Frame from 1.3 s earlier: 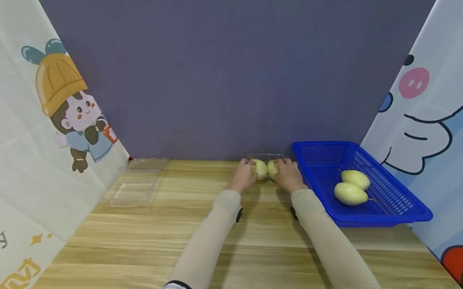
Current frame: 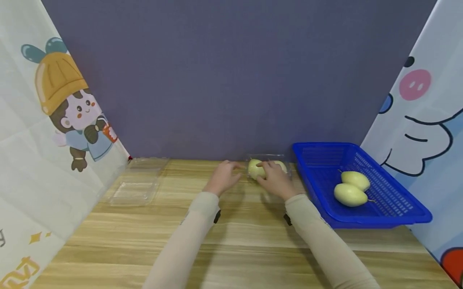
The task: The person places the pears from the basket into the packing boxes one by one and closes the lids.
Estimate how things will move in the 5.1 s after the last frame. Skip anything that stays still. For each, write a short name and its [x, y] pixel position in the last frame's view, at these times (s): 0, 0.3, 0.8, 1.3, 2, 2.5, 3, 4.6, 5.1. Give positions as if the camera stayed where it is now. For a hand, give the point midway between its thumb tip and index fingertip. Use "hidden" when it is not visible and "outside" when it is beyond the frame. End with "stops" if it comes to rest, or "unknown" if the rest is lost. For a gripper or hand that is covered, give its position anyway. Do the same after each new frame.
left hand: [243, 171] [234, 171] [219, 171] [208, 171] [188, 171] [169, 171] [137, 171] unknown
right hand: [259, 171] [252, 173] [241, 177] [233, 178] [220, 181] [212, 183] [205, 187] [195, 193] [190, 193]

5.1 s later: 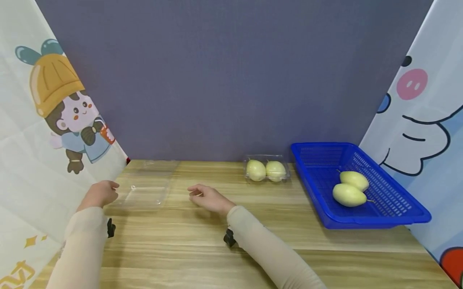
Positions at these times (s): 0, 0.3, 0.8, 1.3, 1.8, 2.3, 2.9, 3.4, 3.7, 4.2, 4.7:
clear plastic clamshell box: hidden hidden [166, 186] [174, 188] [180, 188] [188, 187] [197, 187] [204, 187] [206, 187] [211, 187] [214, 186]
right hand: [188, 195] [186, 195] [188, 195] [192, 193] [198, 194] [206, 193] [217, 196] [223, 195] [226, 195] [232, 194] [235, 194]

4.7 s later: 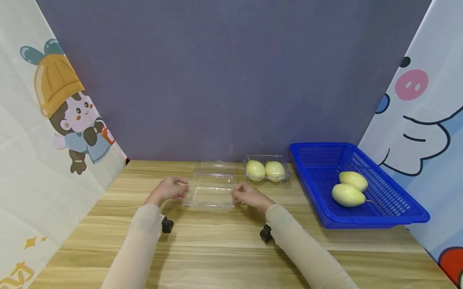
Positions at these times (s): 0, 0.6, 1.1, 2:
right hand: [235, 194] [238, 194] [239, 192] [247, 186]

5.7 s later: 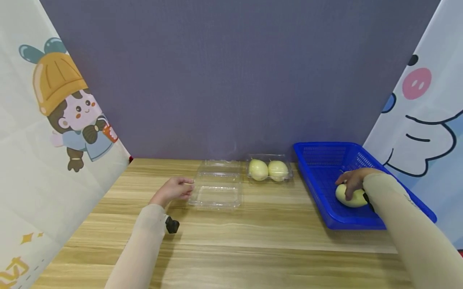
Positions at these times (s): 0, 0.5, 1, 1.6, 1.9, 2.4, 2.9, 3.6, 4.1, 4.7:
yellow pear: [352, 195] [350, 196] [351, 196] [350, 192] [348, 188] [345, 183] [337, 177] [318, 174] [307, 175] [284, 175]
right hand: [349, 193] [345, 195] [345, 196] [343, 190] [341, 186] [337, 180] [328, 172] [309, 171] [299, 171] [276, 172]

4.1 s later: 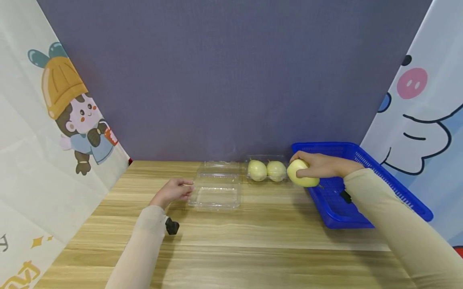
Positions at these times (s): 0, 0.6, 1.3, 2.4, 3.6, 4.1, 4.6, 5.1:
yellow pear: [303, 173] [281, 174] [264, 176] [234, 179] [213, 182] [210, 185] [208, 188] [204, 189]
right hand: [296, 170] [274, 171] [257, 171] [229, 171] [211, 173] [210, 177] [207, 181] [208, 183]

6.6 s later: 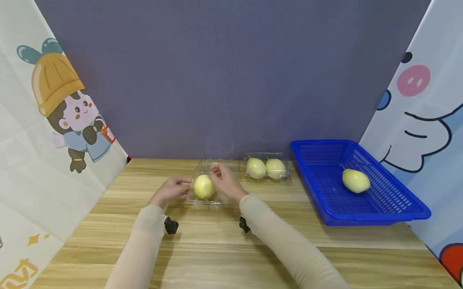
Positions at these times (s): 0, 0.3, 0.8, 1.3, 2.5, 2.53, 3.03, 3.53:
right hand: [211, 172] [215, 170] [226, 164] [236, 158] [282, 144] [284, 144] [304, 146] [320, 151]

